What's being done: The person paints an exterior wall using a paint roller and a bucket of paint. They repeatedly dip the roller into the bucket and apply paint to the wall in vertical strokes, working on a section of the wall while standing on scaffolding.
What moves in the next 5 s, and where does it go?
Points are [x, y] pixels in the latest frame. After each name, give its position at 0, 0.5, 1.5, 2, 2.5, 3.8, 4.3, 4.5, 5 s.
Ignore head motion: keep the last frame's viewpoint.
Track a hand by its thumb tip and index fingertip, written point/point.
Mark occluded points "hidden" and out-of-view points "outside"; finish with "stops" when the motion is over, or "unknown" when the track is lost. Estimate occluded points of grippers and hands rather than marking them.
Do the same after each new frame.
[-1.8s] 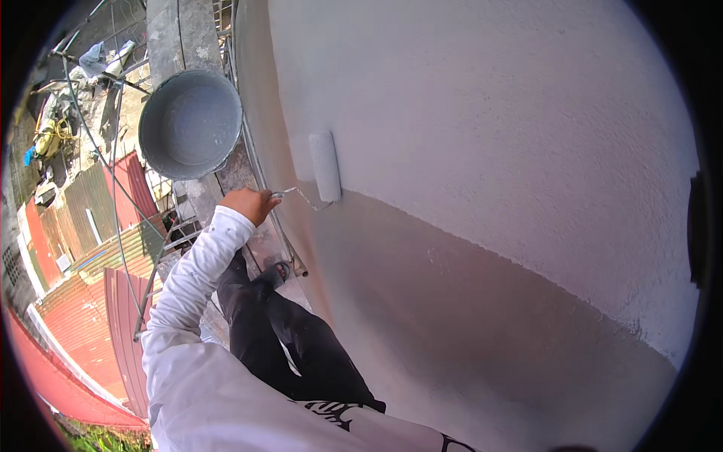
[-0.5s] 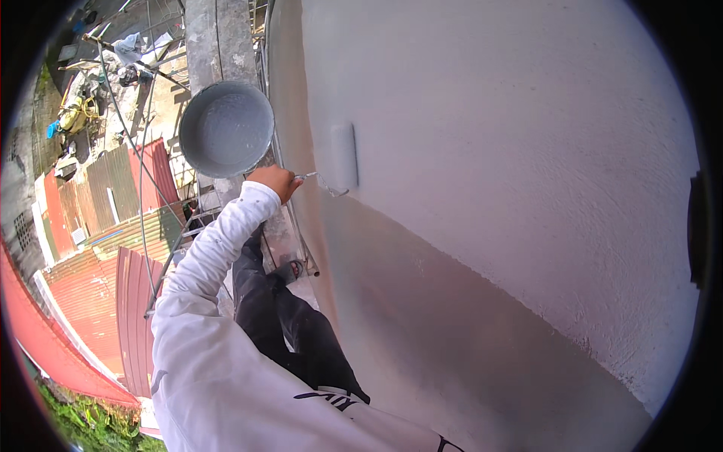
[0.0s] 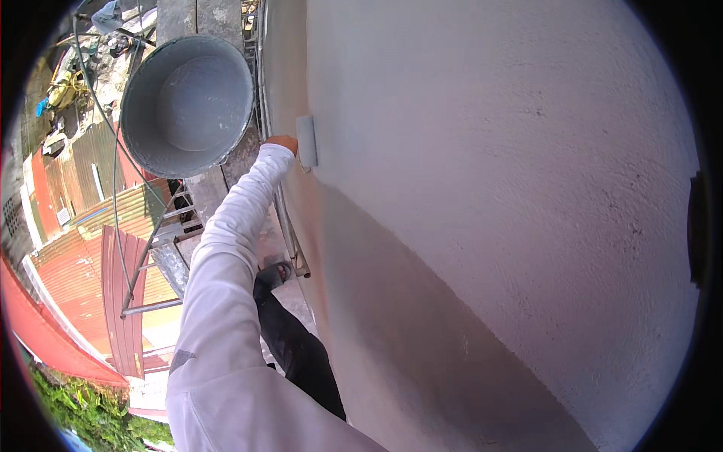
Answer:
paint roller: [306, 142] [342, 155] hidden hidden hidden hidden hidden hidden hidden
left hand: [286, 150]/[285, 149] [302, 181]/[293, 174] unknown

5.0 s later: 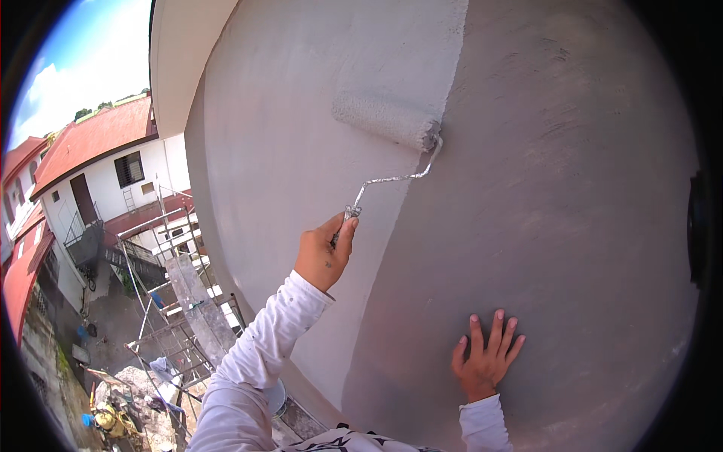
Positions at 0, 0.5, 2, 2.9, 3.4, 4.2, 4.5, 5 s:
paint roller: [387, 121] [327, 298] outside outside outside outside outside outside
gray paint bucket: [276, 397] [276, 397] [276, 397] [276, 397] [276, 397] [257, 394] [257, 397] [276, 418]
left hand: [354, 221]/[352, 234] [297, 364]/[294, 360] outside outside outside outside outside outside
right hand: [470, 339]/[477, 316] [465, 343]/[470, 321] [289, 434]/[275, 426] [292, 438]/[282, 430] [292, 433]/[295, 428] [283, 406]/[279, 409] [283, 412]/[279, 411] [304, 435]/[301, 435]

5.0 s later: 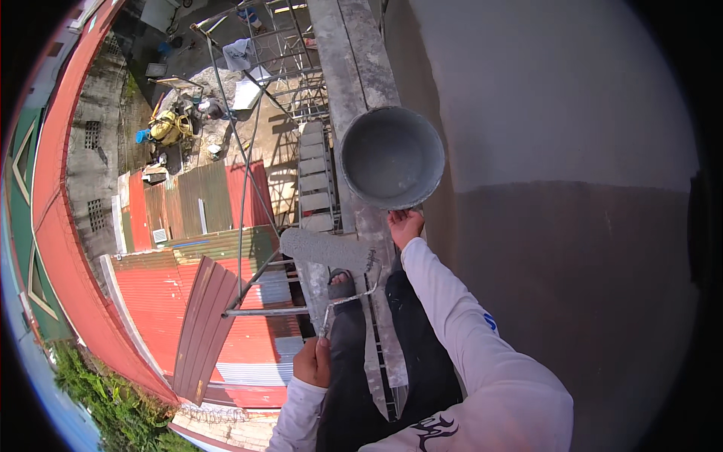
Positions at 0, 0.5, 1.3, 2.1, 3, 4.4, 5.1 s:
paint roller: [327, 251] [396, 161] [401, 148] [399, 145] [410, 147] hidden hidden
gray paint bucket: [391, 158] [421, 167] stops
left hand: [321, 339]/[331, 353] [385, 206]/[376, 223] [405, 170]/[392, 178] [398, 167]/[387, 176] [400, 176]/[395, 193] unknown
right hand: [409, 208]/[403, 204] [404, 374]/[428, 351] [412, 376]/[434, 351] [421, 372]/[439, 348] [436, 359]/[449, 345] unknown

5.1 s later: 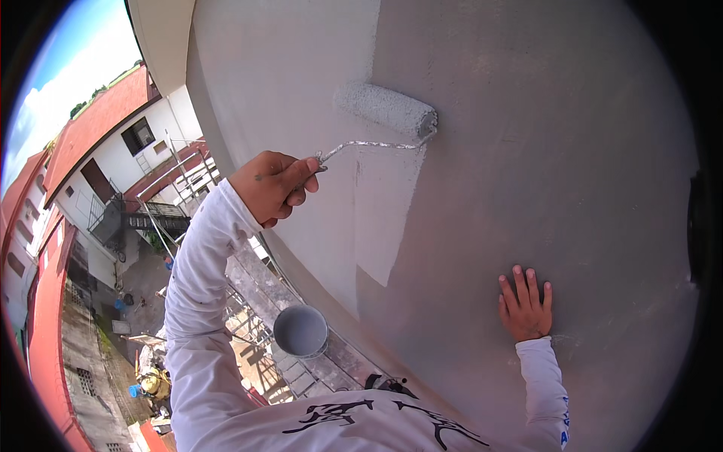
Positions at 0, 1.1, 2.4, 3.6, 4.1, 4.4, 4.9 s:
paint roller: [387, 111] hidden [367, 185] [358, 312] [359, 326] [360, 318] [361, 281]

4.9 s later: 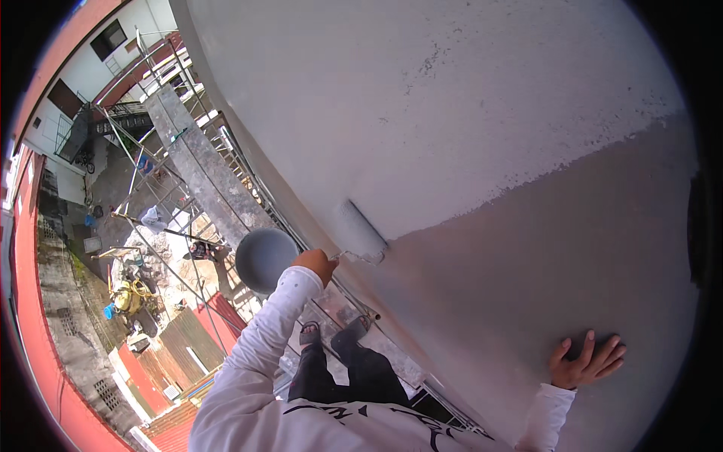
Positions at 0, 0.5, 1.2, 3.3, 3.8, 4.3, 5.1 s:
paint roller: [360, 229] [455, 177] hidden [265, 286] [275, 269] [290, 272] hidden
left hand: [337, 260]/[320, 270] [343, 264]/[325, 285] unknown
right hand: [575, 339]/[598, 330] [566, 344]/[587, 324] [594, 319]/[632, 316] [597, 342]/[636, 346] unknown

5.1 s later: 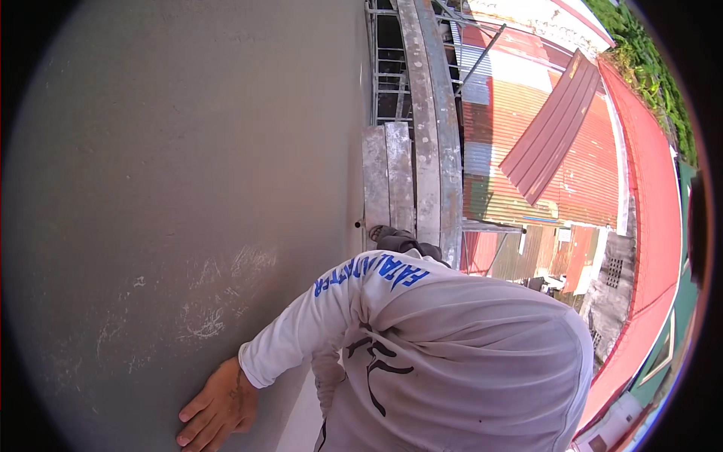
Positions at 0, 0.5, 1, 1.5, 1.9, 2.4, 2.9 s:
left hand: [315, 295]/[310, 293] [313, 300]/[307, 298] [325, 274]/[320, 270] [262, 7]/[239, 2] outside outside outside
right hand: [230, 434]/outside [224, 437]/outside [259, 404]/[227, 411] [499, 208]/[505, 206] [510, 198]/[508, 206] [508, 132]/[506, 138] [519, 62]/[518, 67]

